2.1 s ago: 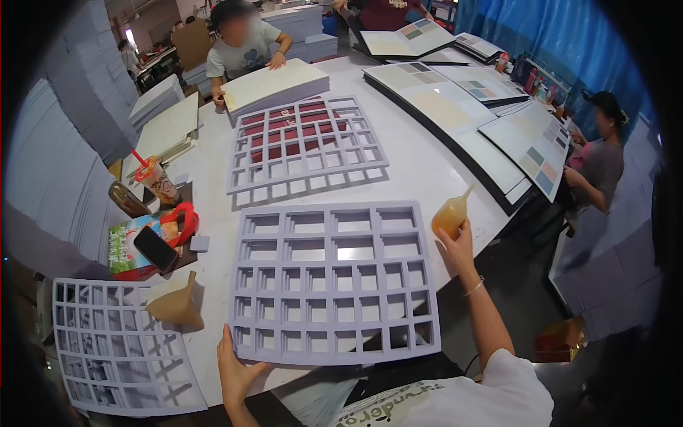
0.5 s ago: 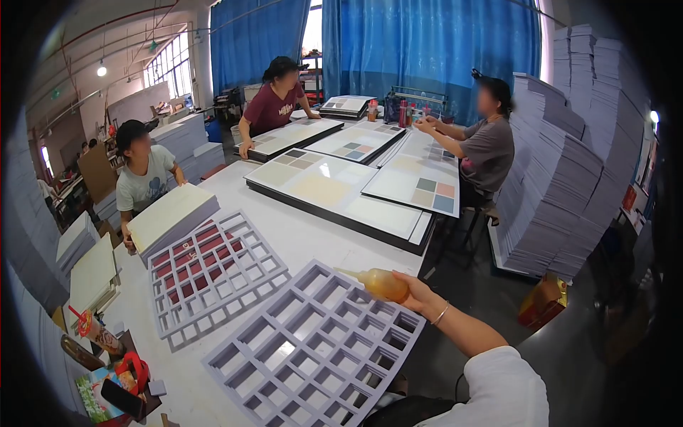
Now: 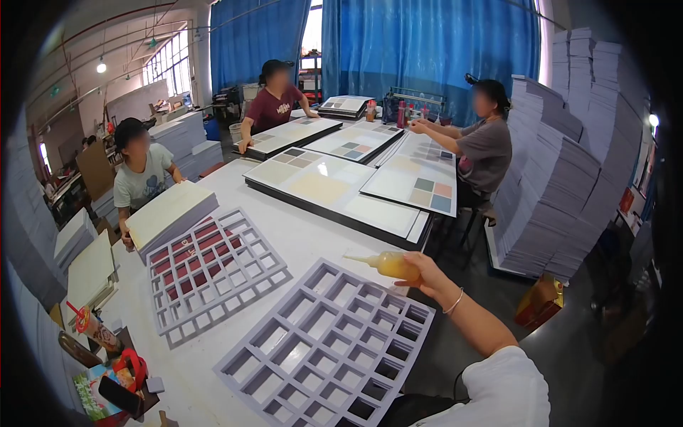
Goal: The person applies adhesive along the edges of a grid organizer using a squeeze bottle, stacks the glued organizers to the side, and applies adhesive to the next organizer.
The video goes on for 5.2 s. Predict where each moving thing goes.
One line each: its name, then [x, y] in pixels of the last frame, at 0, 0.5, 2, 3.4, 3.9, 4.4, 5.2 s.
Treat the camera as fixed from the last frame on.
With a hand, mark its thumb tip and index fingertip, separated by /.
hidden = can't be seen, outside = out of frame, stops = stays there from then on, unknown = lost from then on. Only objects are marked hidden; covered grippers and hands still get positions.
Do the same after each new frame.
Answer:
squeeze bottle of amber glue: hidden hidden [341, 279] [376, 295] [400, 275] [385, 291] [306, 382]

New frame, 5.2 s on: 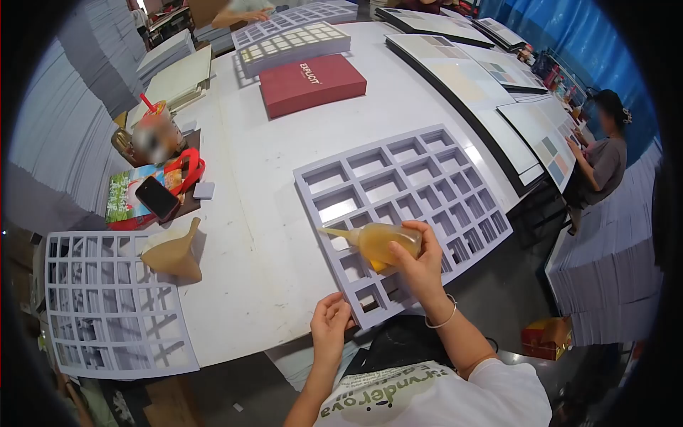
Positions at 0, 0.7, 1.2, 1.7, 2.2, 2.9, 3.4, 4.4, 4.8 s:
squeeze bottle of amber glue: [384, 242] [522, 235] [525, 242] [487, 263] [427, 285] [526, 273] [535, 269] [442, 312] [404, 305]
lavender grid organizer: [406, 210] [402, 207] [403, 209] [401, 210] [390, 210] [401, 210] [403, 209] [395, 212] [385, 215]
left hand: [345, 305]/[341, 295] [326, 291]/[309, 278] [315, 286]/[311, 279] [311, 287]/[311, 279] [311, 289]/[311, 281] [311, 289]/[308, 279] [312, 288]/[309, 278] [313, 289]/[311, 280] [305, 295]/[306, 284]
right hand: [398, 243]/[408, 224] [533, 235]/[537, 230] [531, 241]/[538, 236] [493, 265]/[503, 254] [431, 291]/[446, 270] [536, 273]/[538, 265] [543, 269]/[548, 263] [447, 318]/[461, 296] [422, 304]/[424, 280]

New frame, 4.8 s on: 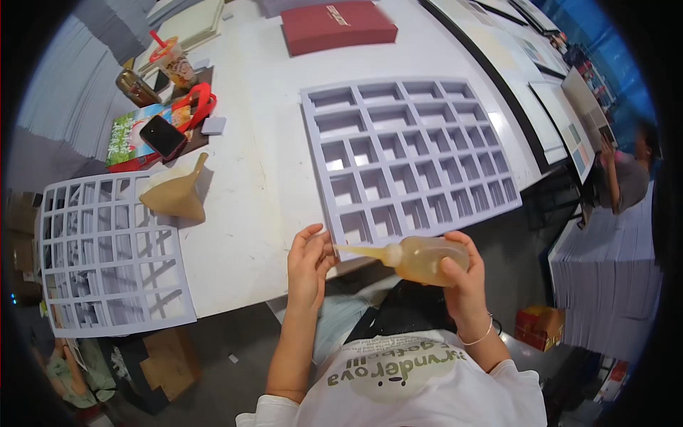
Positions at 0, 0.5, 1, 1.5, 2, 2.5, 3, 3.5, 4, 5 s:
squeeze bottle of amber glue: [425, 259] [372, 107] [321, 64] [312, 93] [281, 184] [375, 69] [350, 175] [428, 85] [424, 188] [483, 208]
lavender grid organizer: [411, 160] [342, 173] [341, 164] [336, 167] [333, 170] [339, 164] [340, 165] [351, 161] [350, 159] [358, 164]
left hand: [315, 239]/[317, 227] [233, 251]/[225, 237] [238, 244]/[228, 235] stops
right hand: [445, 261]/[448, 235] [385, 100]/[388, 85] [322, 59]/[332, 46] [314, 87]/[319, 72] [288, 170]/[287, 150] [379, 63]/[385, 53] [361, 164]/[356, 142] [436, 78]/[437, 69] [437, 181]/[431, 157] [493, 203]/[488, 181]

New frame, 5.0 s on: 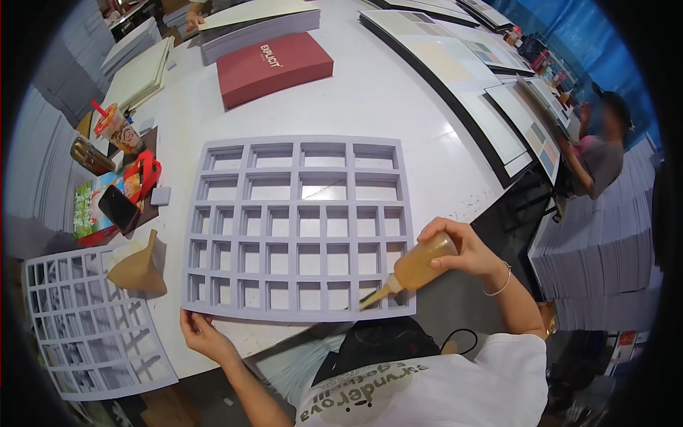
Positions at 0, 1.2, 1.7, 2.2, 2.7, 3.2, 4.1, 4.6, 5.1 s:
squeeze bottle of amber glue: [423, 264] [478, 231] [495, 256] [483, 244] [485, 233] [469, 187] [450, 136] [438, 133] [442, 131]
lavender grid organizer: [298, 222] [290, 219] [300, 216] [294, 193] [272, 67] [253, 11] stops
lavender grid organizer: hidden hidden hidden [314, 235] [314, 235] [323, 218] [354, 214] [357, 212] [352, 209]
left hand: [193, 313]/[185, 303] [191, 313]/[183, 303] [251, 321]/[218, 278] [278, 318]/[271, 262] [263, 99]/[238, 41] [219, 293]/[206, 282] [282, 304]/[272, 296] stops
right hand: [434, 257]/[428, 232] [486, 232]/[485, 210] [515, 256]/[501, 231] [506, 241]/[493, 223] [506, 234]/[497, 219] [489, 188]/[486, 176] [456, 135]/[466, 130] [436, 138]/[450, 126] [444, 135]/[459, 125]

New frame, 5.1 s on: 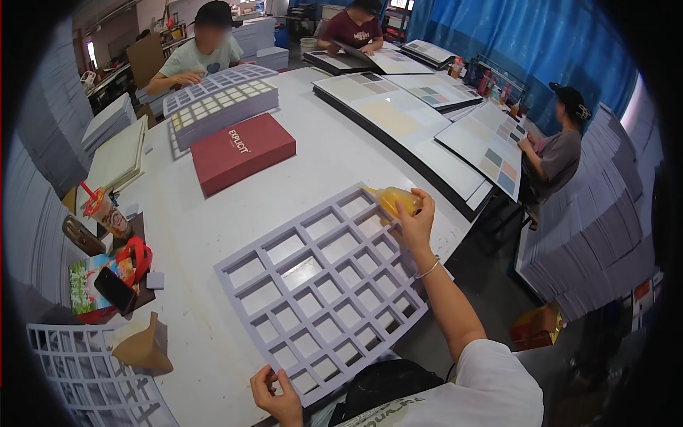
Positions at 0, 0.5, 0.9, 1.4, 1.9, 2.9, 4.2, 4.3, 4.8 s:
squeeze bottle of amber glue: [397, 202] [363, 225] [298, 255] [323, 251] [442, 242] [347, 303] [458, 295] [448, 305] [377, 350]
left hand: [280, 374]/[270, 369] [280, 373]/[270, 369] [282, 372]/[270, 369] [286, 376]/[272, 372] [321, 402]/[283, 380] [321, 397]/[286, 380] [305, 377]/[280, 363] stops
right hand: [399, 205]/[412, 192] [368, 226]/[379, 212] [302, 258]/[312, 239] [334, 246]/[339, 232] [449, 240]/[459, 231] [352, 305]/[360, 286] [464, 295]/[473, 284] [453, 305]/[463, 293] [381, 355]/[393, 336]

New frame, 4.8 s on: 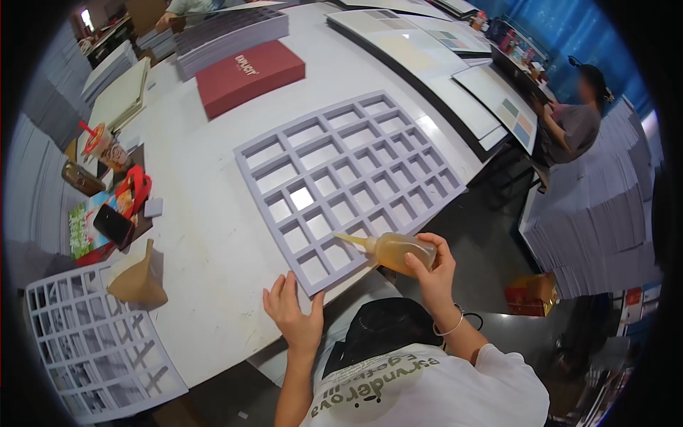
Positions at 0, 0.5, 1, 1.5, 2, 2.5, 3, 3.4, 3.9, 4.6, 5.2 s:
squeeze bottle of amber glue: [402, 253] [453, 232] [504, 218] [474, 248] [402, 292] [388, 209] [244, 137] [233, 139] [219, 254] [285, 133] [320, 151]
lavender grid organizer: [347, 186] [348, 186] [352, 183] [353, 185] [349, 185] [304, 207] [284, 219] stops
left hand: [320, 295]/[293, 276] [304, 300]/[290, 282] [291, 281]/[293, 271] [291, 279]/[298, 270] [287, 279]/[297, 269] [207, 312]/[214, 299] [219, 322]/[197, 315] [218, 319]/[197, 312] [211, 325]/[199, 315] [208, 334]/[200, 327] [208, 334]/[200, 326]
right hand: [407, 257]/[419, 237] [468, 230]/[468, 219] [511, 216]/[517, 210] [480, 249]/[488, 236] [407, 297]/[418, 273] [405, 206]/[401, 181] [245, 132]/[252, 114] [233, 136]/[237, 119] [222, 246]/[218, 223] [287, 128]/[290, 113] [325, 146]/[325, 131]

